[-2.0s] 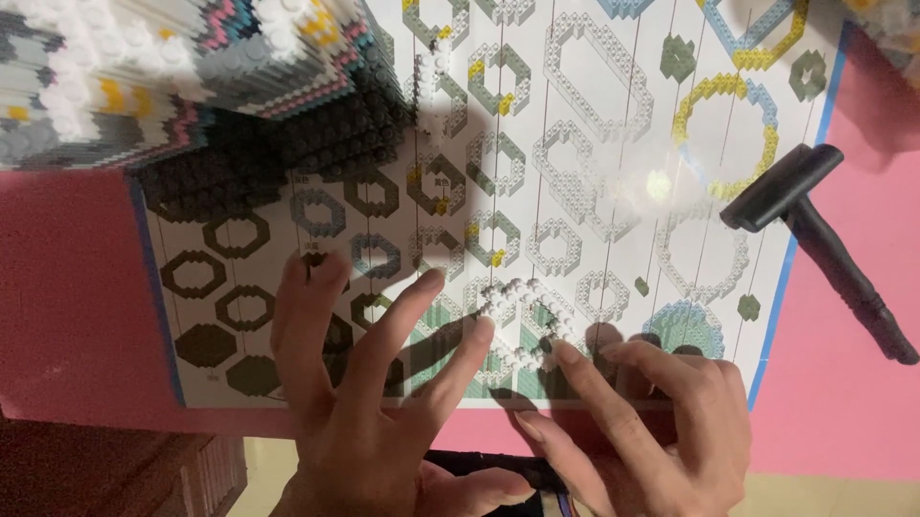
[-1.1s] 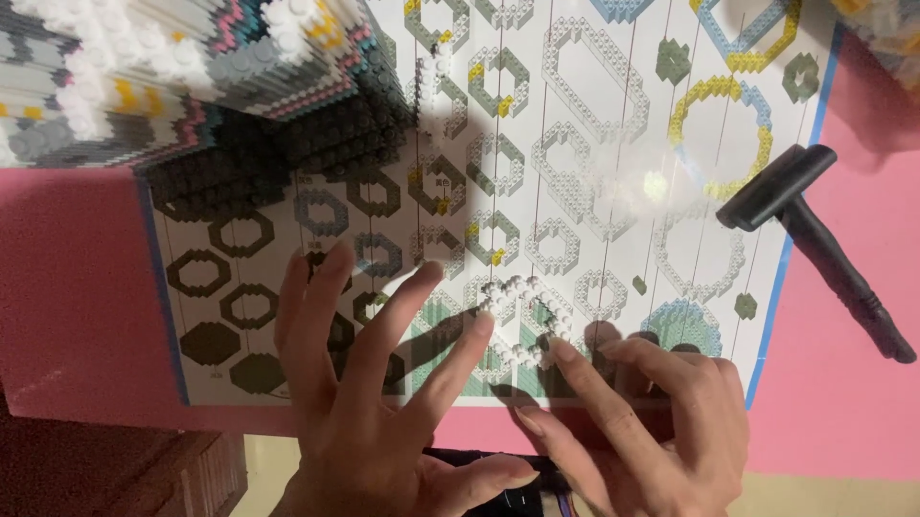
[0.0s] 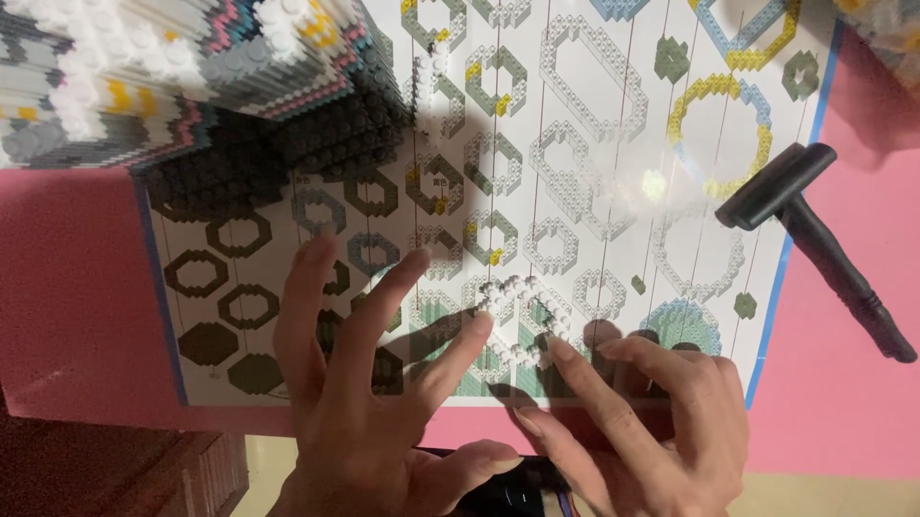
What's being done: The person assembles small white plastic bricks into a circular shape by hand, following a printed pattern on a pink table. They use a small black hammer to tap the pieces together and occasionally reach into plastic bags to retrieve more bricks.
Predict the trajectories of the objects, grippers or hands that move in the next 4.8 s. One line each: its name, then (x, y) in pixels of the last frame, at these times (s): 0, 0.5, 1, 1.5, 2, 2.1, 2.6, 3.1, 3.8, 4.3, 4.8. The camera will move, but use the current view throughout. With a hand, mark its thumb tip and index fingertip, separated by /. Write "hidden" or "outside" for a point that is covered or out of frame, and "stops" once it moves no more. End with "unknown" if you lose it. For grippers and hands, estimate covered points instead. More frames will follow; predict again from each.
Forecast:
left hand: (506, 456)/(492, 328) (506, 465)/(488, 327) (516, 457)/(490, 289) (550, 390)/(485, 280) (539, 357)/(493, 283) (538, 359)/(494, 282) (544, 363)/(496, 287) (547, 366)/(500, 291) (544, 372)/(503, 290) (544, 364)/(503, 287) (545, 361)/(500, 287)
right hand: (514, 395)/(562, 345) (515, 395)/(562, 345) (512, 396)/(561, 346) (535, 397)/(559, 349) (535, 395)/(554, 326) (534, 393)/(552, 320) (538, 392)/(566, 321) (541, 390)/(568, 317) (548, 382)/(575, 320) (568, 389)/(586, 346) (613, 375)/(598, 345)

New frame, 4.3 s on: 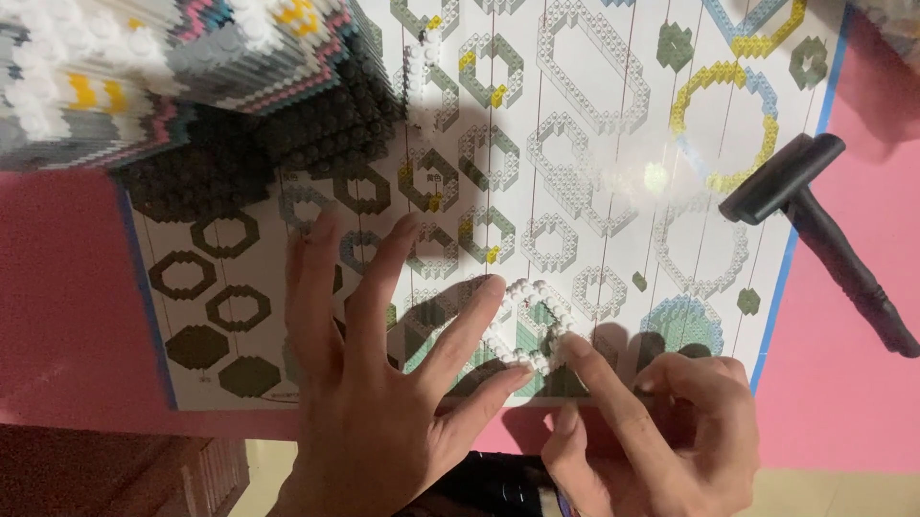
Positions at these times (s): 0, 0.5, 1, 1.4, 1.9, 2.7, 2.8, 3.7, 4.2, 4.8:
white brick ring: (526, 326) (528, 322) (526, 320) (528, 316) (497, 336) stops
left hand: (542, 363)/(499, 285) (542, 360)/(495, 285) (543, 362)/(494, 279) (541, 357)/(493, 281) (547, 391)/(423, 306) (567, 386)/(437, 295) (567, 387)/(455, 286) (509, 375)/(437, 278) (504, 401)/(320, 308) (498, 404)/(298, 327)
right hand: (566, 389)/(584, 344) (612, 373)/(597, 343) (593, 373)/(583, 343) (593, 391)/(572, 368) (704, 454)/(679, 415) (695, 455)/(676, 412) (689, 453)/(678, 410) (675, 428)/(661, 424) (643, 439)/(638, 425) (665, 441)/(657, 439)

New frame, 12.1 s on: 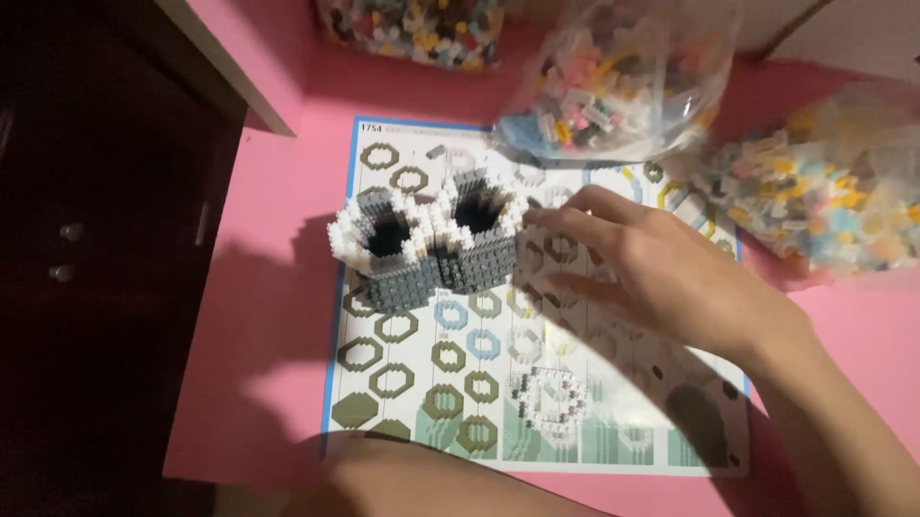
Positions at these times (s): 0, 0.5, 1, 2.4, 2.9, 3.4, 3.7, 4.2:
white brick ring: (551, 399) (551, 399) (551, 399) (572, 348) (565, 357) stops
short white brick strip: hidden (526, 243) (703, 354) (636, 433) (638, 434) (636, 432) (629, 426) (630, 424)
right hand: (548, 288)/(528, 225) (545, 282)/(554, 260) (715, 371)/(699, 344) (622, 448)/(660, 427) (631, 469)/(690, 441) (644, 444)/(670, 434) (635, 437)/(663, 440) (631, 438)/(674, 423)

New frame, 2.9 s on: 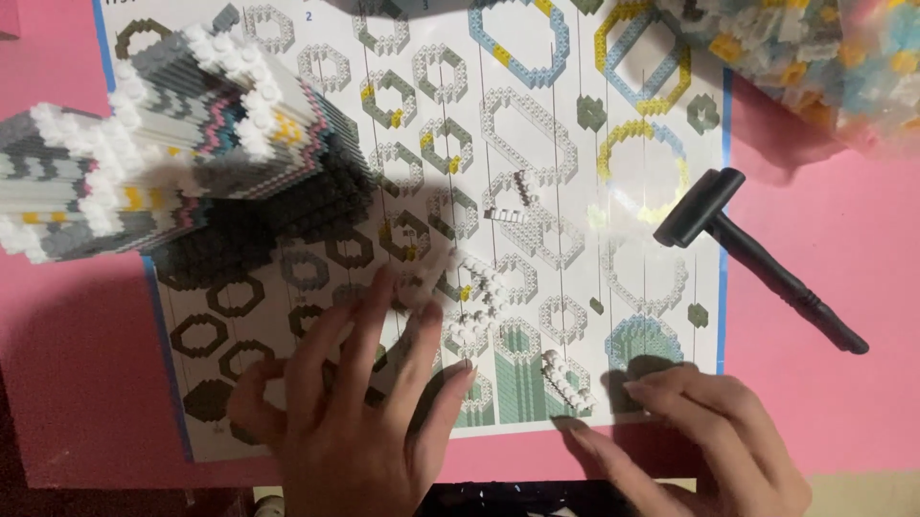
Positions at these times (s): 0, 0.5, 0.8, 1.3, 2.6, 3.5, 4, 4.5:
white brick ring: (457, 299) (454, 300) (455, 299) (460, 300) (460, 297) (440, 310) stops
short white brick strip: (566, 381) (563, 378) (556, 370) (556, 368) (561, 352) (361, 371) (312, 385) (333, 392)
left hand: (472, 348)/(434, 312) (445, 373)/(431, 339) (473, 356)/(441, 324) (472, 362)/(436, 323) (471, 368)/(434, 327) (328, 376)/(384, 347) (279, 383)/(341, 366) (307, 369)/(371, 382)
right hand: (556, 424)/(631, 387) (570, 395)/(604, 381) (560, 385)/(595, 388) (555, 387)/(610, 366) (569, 369)/(601, 358) (420, 473)/(534, 507) outside outside

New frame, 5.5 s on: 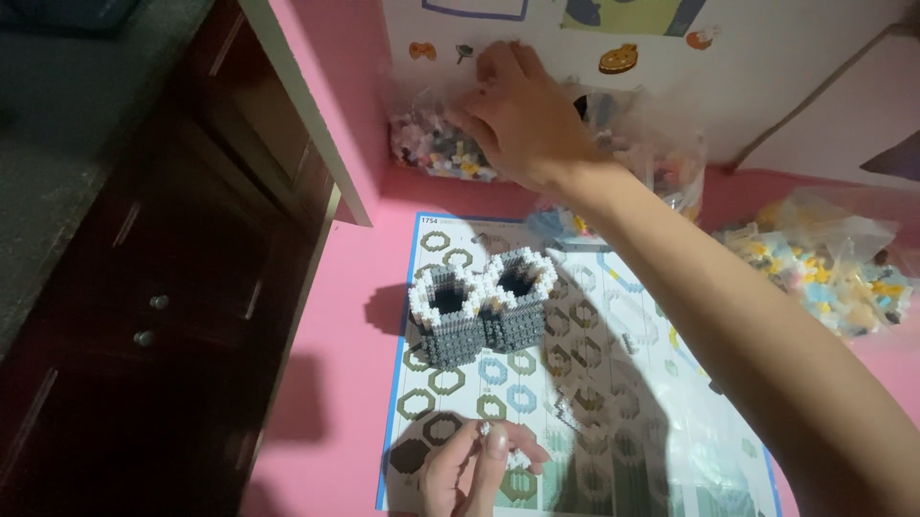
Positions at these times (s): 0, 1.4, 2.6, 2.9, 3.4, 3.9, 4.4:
short white brick strip: (507, 449) (475, 449) hidden hidden hidden hidden hidden
plastic bag of tiny multicolored bricks: (448, 136) (563, 224) (670, 475) (655, 481) (653, 489) (658, 492) (638, 479)
left hand: (499, 428)/(535, 454) (499, 467)/(502, 473) (588, 405)/(639, 379) (574, 426)/(624, 398) (574, 431)/(624, 405) (585, 434)/(635, 418) (565, 428)/(601, 392)
right hand: (449, 112)/(476, 127) (641, 182)/(679, 200) (766, 502)/(779, 502) (743, 490)/outside (721, 506)/outside outside outside

